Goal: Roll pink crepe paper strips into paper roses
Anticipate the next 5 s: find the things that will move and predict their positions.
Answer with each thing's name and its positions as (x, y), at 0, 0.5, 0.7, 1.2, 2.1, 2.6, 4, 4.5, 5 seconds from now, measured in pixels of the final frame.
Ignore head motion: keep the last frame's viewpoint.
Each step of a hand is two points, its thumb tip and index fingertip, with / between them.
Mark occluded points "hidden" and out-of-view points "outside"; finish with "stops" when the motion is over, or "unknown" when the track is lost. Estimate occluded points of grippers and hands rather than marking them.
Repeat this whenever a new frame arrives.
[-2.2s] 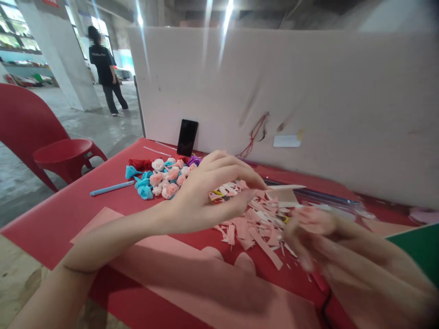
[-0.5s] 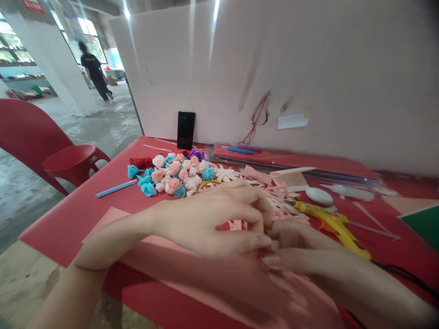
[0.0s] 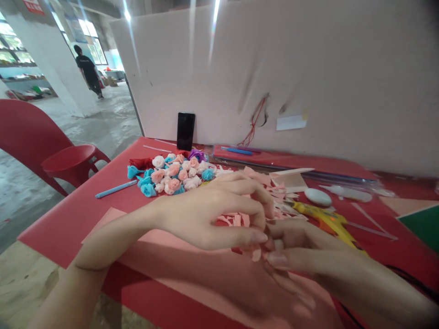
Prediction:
pink paper rose on wire stem: (261, 250) (266, 256) (273, 247) (281, 211) (274, 213) (272, 215) (277, 213) (270, 212) (279, 200)
left hand: (267, 236)/(252, 247) (275, 247)/(249, 262) (280, 235)/(257, 254) (268, 228)/(306, 201) (286, 232)/(307, 209) (270, 221)/(308, 208) unknown
right hand: (259, 253)/(260, 265) (248, 246)/(268, 272) (259, 244)/(267, 252) (274, 219)/(296, 237) (265, 222)/(270, 235) (262, 225)/(268, 238) (267, 229)/(266, 235) (262, 225)/(267, 233) (267, 214)/(280, 232)

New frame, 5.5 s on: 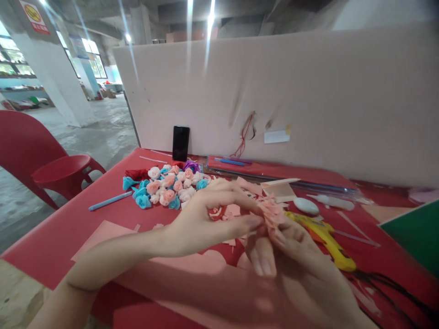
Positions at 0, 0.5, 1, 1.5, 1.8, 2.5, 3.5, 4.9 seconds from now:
pink paper rose on wire stem: (272, 214) (270, 217) (257, 211) (259, 214) (267, 228) (266, 233) (278, 233) (272, 223)
left hand: (259, 219)/(263, 227) (264, 228)/(271, 229) (253, 217)/(251, 221) (254, 221)/(255, 225) (262, 236)/(260, 243) (258, 237)/(258, 238) (262, 221)/(260, 239) (261, 216)/(259, 234)
right hand: (261, 222)/(271, 236) (259, 229)/(260, 249) (247, 223)/(257, 233) (250, 217)/(252, 234) (265, 231)/(269, 249) (260, 238)/(252, 253) unknown

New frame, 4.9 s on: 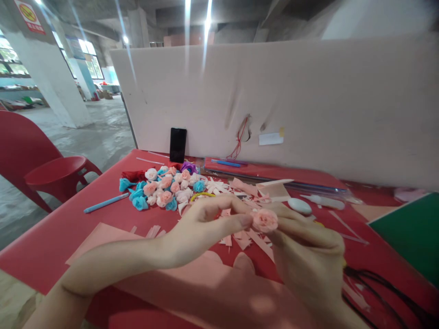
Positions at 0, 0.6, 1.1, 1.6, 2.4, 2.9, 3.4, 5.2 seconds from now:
pink paper rose on wire stem: (265, 221) (264, 217) (263, 221) (276, 216) (280, 236) (302, 277) (284, 226) (279, 275)
left hand: (255, 215)/(253, 233) (261, 223)/(254, 226) (263, 224)/(253, 221) (264, 226)/(260, 225) (263, 247)/(267, 257) (273, 290)/(286, 296) (266, 238)/(262, 237) (249, 274)/(259, 277)
right hand: (254, 221)/(258, 220) (253, 221)/(256, 214) (247, 224)/(256, 224) (262, 217)/(266, 226) (253, 238)/(264, 237) (304, 283)/(281, 281) (260, 204)/(253, 209) (254, 268)/(243, 269)

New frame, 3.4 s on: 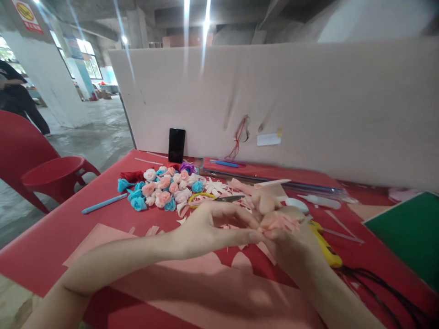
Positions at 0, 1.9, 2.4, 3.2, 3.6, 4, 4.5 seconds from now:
pink paper rose on wire stem: (281, 226) (276, 274) (246, 229) (257, 202) (242, 199) (244, 203) (241, 204)
left hand: (263, 238)/(259, 237) (247, 273)/(256, 276) (239, 217)/(247, 219) (218, 217)/(224, 224) (216, 252)/(211, 262) (206, 250)/(203, 250) (247, 270)/(246, 270)
right hand: (258, 204)/(251, 209) (252, 267)/(241, 269) (245, 218)/(237, 230) (247, 204)/(239, 204) (241, 202)/(234, 209) (241, 205)/(239, 212) (237, 203)/(239, 212)

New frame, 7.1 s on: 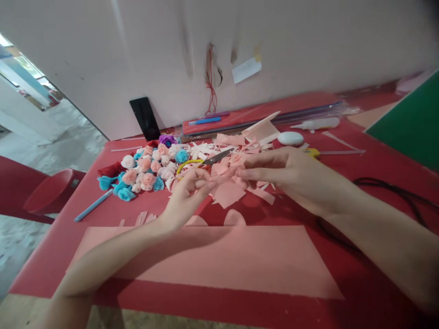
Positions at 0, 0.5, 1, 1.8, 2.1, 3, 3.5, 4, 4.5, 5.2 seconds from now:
pink paper rose on wire stem: (238, 170) (255, 165) (260, 171) (262, 154) (260, 157) (249, 170) (229, 203) (227, 195) (224, 198) (223, 205)
pink crepe paper petal: (228, 191) (225, 183) (224, 184) (248, 192) (245, 194) (202, 162) (206, 186) (213, 178) (201, 169) (212, 183)
left hand: (216, 180)/(210, 185) (206, 179)/(198, 187) (205, 181)/(195, 197) (211, 228)/(203, 205) (223, 245)/(213, 211) (202, 171)/(208, 180) (210, 189)/(210, 191) (212, 185)/(212, 187) (192, 179)/(203, 181) (226, 206)/(228, 217)
right hand: (234, 174)/(238, 180) (241, 176)/(250, 189) (245, 177)/(245, 190) (251, 170)/(245, 165) (245, 170)/(241, 165) (238, 180)/(236, 188) (230, 195)/(218, 205) (212, 201)/(219, 213) (220, 200)/(228, 216) (218, 223)/(221, 229)

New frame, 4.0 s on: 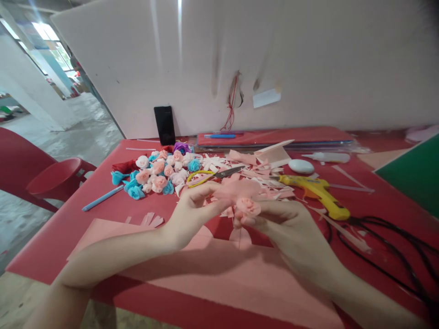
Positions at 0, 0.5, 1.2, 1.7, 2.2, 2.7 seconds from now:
pink paper rose on wire stem: (247, 209) (247, 211) (245, 218) (238, 213) (244, 226) (251, 226)
pink crepe paper petal: (237, 191) (225, 181) (240, 195) (232, 191) (239, 200) (237, 193)
left hand: (232, 197)/(232, 200) (212, 189)/(224, 192) (252, 219)/(247, 230) (249, 216)/(243, 229) (255, 225)/(250, 242) (233, 207)/(249, 222)
right hand: (232, 212)/(237, 225) (244, 213)/(249, 229) (240, 233)/(240, 240) (227, 222)/(231, 239) (243, 243)/(240, 252) (243, 240)/(242, 251)

